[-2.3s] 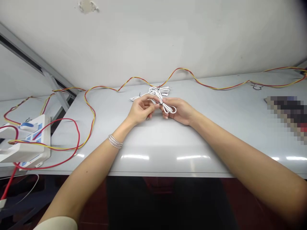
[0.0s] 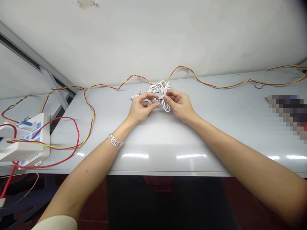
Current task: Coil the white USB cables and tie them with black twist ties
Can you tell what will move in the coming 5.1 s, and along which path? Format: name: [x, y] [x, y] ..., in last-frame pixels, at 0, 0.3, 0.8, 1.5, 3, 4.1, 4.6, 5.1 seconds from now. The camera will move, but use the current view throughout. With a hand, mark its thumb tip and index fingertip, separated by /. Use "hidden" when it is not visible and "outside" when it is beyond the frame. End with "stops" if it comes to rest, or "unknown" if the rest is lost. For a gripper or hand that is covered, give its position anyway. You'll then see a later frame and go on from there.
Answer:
white USB cable: [164, 96] [163, 98] [162, 97] [159, 103] stops
left hand: [162, 104]/[158, 99] [161, 102]/[158, 101] [160, 101]/[156, 103] [155, 101]/[153, 103] [155, 102]/[154, 103] [154, 102]/[154, 103] [154, 100]/[153, 102] [156, 99]/[154, 101]
right hand: [162, 96]/[160, 95] [161, 97]/[159, 95] [160, 98]/[159, 96] [161, 101]/[158, 102] [163, 98]/[155, 98] [157, 106]/[156, 106] [157, 100]/[160, 94] unknown

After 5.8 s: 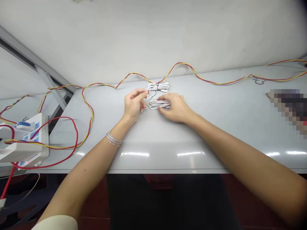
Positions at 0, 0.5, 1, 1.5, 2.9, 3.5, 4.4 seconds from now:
black twist tie: [152, 95] [154, 95] [157, 96] stops
left hand: [148, 91]/[147, 94] [151, 94]/[150, 97] [160, 102]/[157, 101] [159, 101]/[155, 102] [158, 101]/[157, 100] [157, 101]/[157, 102] [158, 106]/[158, 107]
right hand: [160, 108]/[157, 101] [157, 100]/[155, 98] [159, 96]/[160, 98] [159, 97]/[159, 100] [161, 95]/[162, 98] [159, 97]/[162, 100] [157, 103]/[158, 106]

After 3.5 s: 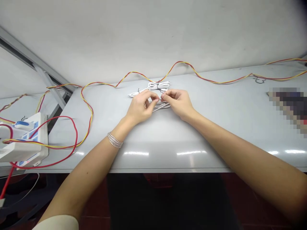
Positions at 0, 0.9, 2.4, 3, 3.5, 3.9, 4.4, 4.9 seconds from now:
black twist tie: [160, 97] [158, 96] [158, 94] [158, 96] [158, 97] [158, 97] [158, 95] [153, 94]
right hand: [160, 96]/[163, 99] [158, 103]/[158, 106] [157, 96]/[161, 101] [159, 99]/[159, 102] [159, 100]/[159, 104] [158, 100]/[158, 105] [159, 96]/[161, 100] [158, 100]/[156, 102]

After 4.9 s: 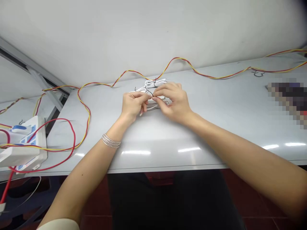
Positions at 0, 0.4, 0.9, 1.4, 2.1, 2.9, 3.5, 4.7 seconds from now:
white USB cable: [154, 104] [154, 104] [157, 103] [155, 102] [149, 91] [152, 92] [154, 93] [153, 95]
black twist tie: [150, 93] [155, 95] [161, 93] [159, 90] hidden hidden hidden hidden
left hand: [151, 96]/[150, 100] [152, 95]/[152, 99] [158, 110]/[156, 102] [154, 102]/[155, 103] [149, 91]/[145, 92] [157, 101]/[152, 92] [150, 93]/[143, 90] [151, 95]/[145, 87]
right hand: [155, 98]/[153, 100] [159, 92]/[159, 95] [163, 95]/[162, 98] [158, 91]/[162, 98] [154, 94]/[156, 96] [151, 96]/[154, 97] [152, 97]/[153, 94] [151, 98]/[152, 98]

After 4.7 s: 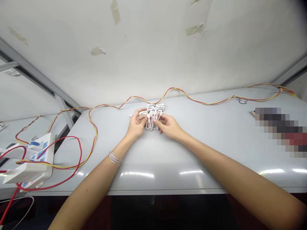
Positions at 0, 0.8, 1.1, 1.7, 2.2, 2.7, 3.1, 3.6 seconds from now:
left hand: [152, 118]/[147, 110] [152, 120]/[146, 115] [153, 122]/[146, 118] [153, 120]/[146, 114] [153, 121]/[148, 110] [151, 119]/[150, 114] [154, 122]/[151, 113] [148, 115]/[144, 113]
right hand: [152, 120]/[152, 119] [151, 123]/[151, 120] [151, 122]/[151, 119] [153, 118]/[155, 119] [154, 114]/[158, 118] [154, 116]/[155, 118] [155, 115]/[157, 117] [160, 112]/[162, 115]

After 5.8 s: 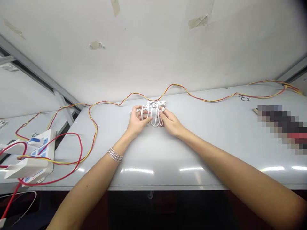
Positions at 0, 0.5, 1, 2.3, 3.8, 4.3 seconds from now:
left hand: [155, 118]/[143, 109] [149, 115]/[138, 107] [147, 115]/[138, 107] [152, 117]/[147, 111] [149, 118]/[146, 107] [149, 113]/[147, 109]
right hand: [157, 111]/[154, 113] [161, 109]/[157, 110] [163, 105]/[160, 111] [153, 121]/[152, 112] [159, 123]/[151, 113] [156, 120]/[152, 115]

